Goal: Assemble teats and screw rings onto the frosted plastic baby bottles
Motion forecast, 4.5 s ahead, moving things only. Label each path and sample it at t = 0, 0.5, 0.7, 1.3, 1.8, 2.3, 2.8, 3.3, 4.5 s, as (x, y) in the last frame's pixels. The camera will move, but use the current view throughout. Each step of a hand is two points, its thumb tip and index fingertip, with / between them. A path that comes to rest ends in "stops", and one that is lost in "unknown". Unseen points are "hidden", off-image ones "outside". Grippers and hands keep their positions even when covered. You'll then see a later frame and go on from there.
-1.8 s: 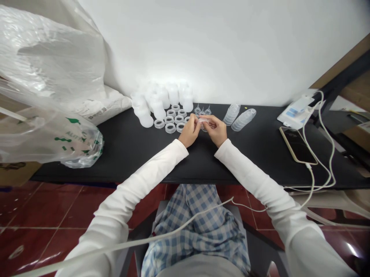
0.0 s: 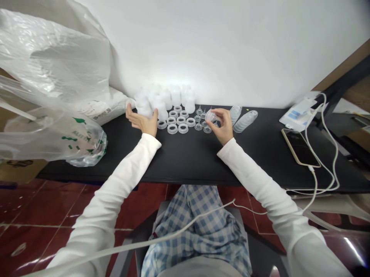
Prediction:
frosted baby bottle: (145, 110) (170, 111) (191, 117) (196, 119) (194, 119) (196, 120) (196, 122) (200, 123) (193, 120)
clear bottle cap: (236, 110) (236, 110) (236, 110) (236, 110) (236, 110) (236, 110) (236, 110) (236, 110) (215, 112)
left hand: (156, 109)/(133, 104) (172, 116)/(165, 108) (188, 122)/(195, 112) (195, 123)/(201, 115) (192, 123)/(199, 113) (194, 124)/(199, 114) (193, 124)/(201, 116) (195, 125)/(203, 117) (193, 124)/(196, 111)
right hand: (206, 121)/(211, 112) (204, 123)/(208, 111) (204, 124)/(206, 112) (208, 119)/(209, 118) (207, 125)/(209, 107) (212, 119)/(211, 111) (206, 122)/(206, 121) (214, 114)/(216, 127) (222, 110)/(218, 103)

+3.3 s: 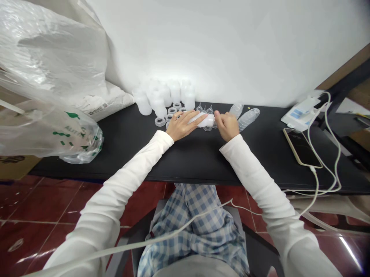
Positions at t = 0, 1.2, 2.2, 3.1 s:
frosted baby bottle: (199, 120) (192, 117) (180, 126) (193, 126)
translucent screw ring: (211, 120) (203, 113) (198, 122) (204, 123)
clear silicone teat: hidden (211, 113) (205, 121) (211, 123)
clear bottle cap: (238, 109) (215, 109) (206, 120) (211, 123)
left hand: (194, 123)/(203, 114) (193, 121)/(196, 108) (188, 126)/(191, 127) (200, 132)/(199, 114)
right hand: (214, 111)/(216, 125) (223, 107)/(219, 100) (208, 124)/(202, 117) (205, 121)/(205, 117)

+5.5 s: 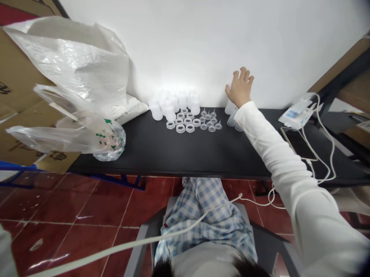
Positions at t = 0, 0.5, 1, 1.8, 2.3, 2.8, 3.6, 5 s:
translucent screw ring: (190, 128) (190, 128) (194, 125) (202, 121) (201, 121) (201, 122) (204, 123) (208, 121)
clear silicone teat: (212, 128) (212, 128) (212, 125) (211, 120) (211, 121) (202, 123) (205, 123) (207, 123)
right hand: (224, 80)/(233, 77) (197, 106)/(197, 97) (203, 128)/(204, 122) (210, 123)/(211, 113) (207, 124)/(206, 115) (198, 143)/(197, 141) (211, 123)/(208, 125) (210, 122)/(211, 117)

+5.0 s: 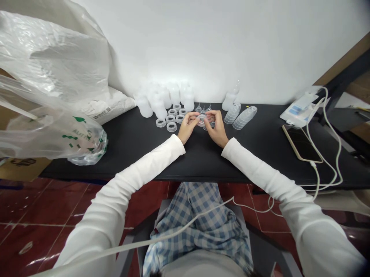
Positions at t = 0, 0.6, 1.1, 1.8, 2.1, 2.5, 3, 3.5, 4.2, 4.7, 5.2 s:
left hand: (201, 117)/(198, 115) (203, 121)/(201, 116) (206, 122)/(201, 119) (203, 122)/(199, 120) (205, 123)/(201, 120) (202, 124)/(198, 127) (201, 126)/(201, 130) (200, 125)/(202, 128) (204, 125)/(203, 129) (202, 123)/(198, 129) (203, 123)/(202, 128)
right hand: (204, 119)/(206, 114) (202, 124)/(203, 117) (202, 122)/(206, 119) (201, 122)/(201, 119) (201, 123)/(202, 121) (203, 125)/(203, 121) (201, 127)/(201, 122) (199, 126)/(200, 123) (202, 124)/(204, 120) (201, 121)/(205, 120) (198, 125)/(202, 123)

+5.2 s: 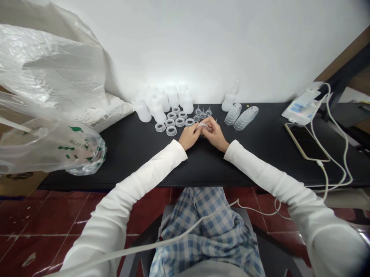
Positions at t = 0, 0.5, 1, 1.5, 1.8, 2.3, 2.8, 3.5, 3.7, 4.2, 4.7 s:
translucent screw ring: (202, 125) (204, 123) (204, 124) (203, 125) (203, 126) (200, 121) (202, 125) (212, 120) stops
clear silicone teat: (202, 126) (204, 124) (204, 124) (203, 126) (203, 127) (200, 123) (202, 128) (216, 121) (214, 122) (213, 123) (216, 120)
frosted baby bottle: (188, 103) (188, 103) (188, 103) (188, 103) (188, 103) (188, 103) (188, 103) (188, 103) (188, 102) (194, 97) (195, 122)
left hand: (203, 126)/(203, 131) (203, 126)/(203, 132) (203, 126)/(201, 134) (201, 123)/(199, 136) (202, 124)/(199, 136) (200, 118)/(199, 129) (204, 123)/(201, 133) (185, 112)/(183, 100) (190, 107)/(183, 91) (198, 99)/(194, 95) (198, 129)/(194, 117)
right hand: (198, 129)/(202, 125) (202, 122)/(201, 122) (200, 125)/(201, 123) (203, 123)/(200, 124) (203, 123)/(202, 126) (208, 120)/(207, 114) (208, 120)/(204, 123) (220, 113)/(216, 120) (219, 114)/(215, 121) (218, 115)/(212, 120) (221, 114)/(214, 118)

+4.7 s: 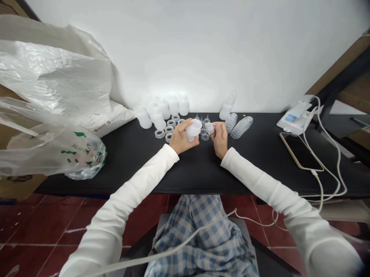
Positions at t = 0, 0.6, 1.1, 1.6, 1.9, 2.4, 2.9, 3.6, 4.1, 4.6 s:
translucent screw ring: (209, 129) (206, 128) (205, 127) (206, 129) (208, 132) (203, 126) (202, 125) (205, 132) (207, 131) (205, 125)
left hand: (196, 136)/(192, 125) (197, 138)/(197, 126) (195, 139)/(195, 125) (195, 137)/(200, 128) (196, 138)/(202, 129) (193, 133)/(197, 125) (193, 133)/(196, 123) (194, 135)/(199, 126) (194, 133)/(202, 129) (194, 132)/(199, 122)
right hand: (218, 123)/(212, 126) (207, 125)/(208, 124) (207, 132)/(206, 125) (205, 130)/(208, 127) (212, 123)/(211, 133) (204, 132)/(202, 123) (203, 133)/(201, 120) (202, 137)/(199, 125) (202, 137)/(209, 128) (221, 116)/(221, 114)

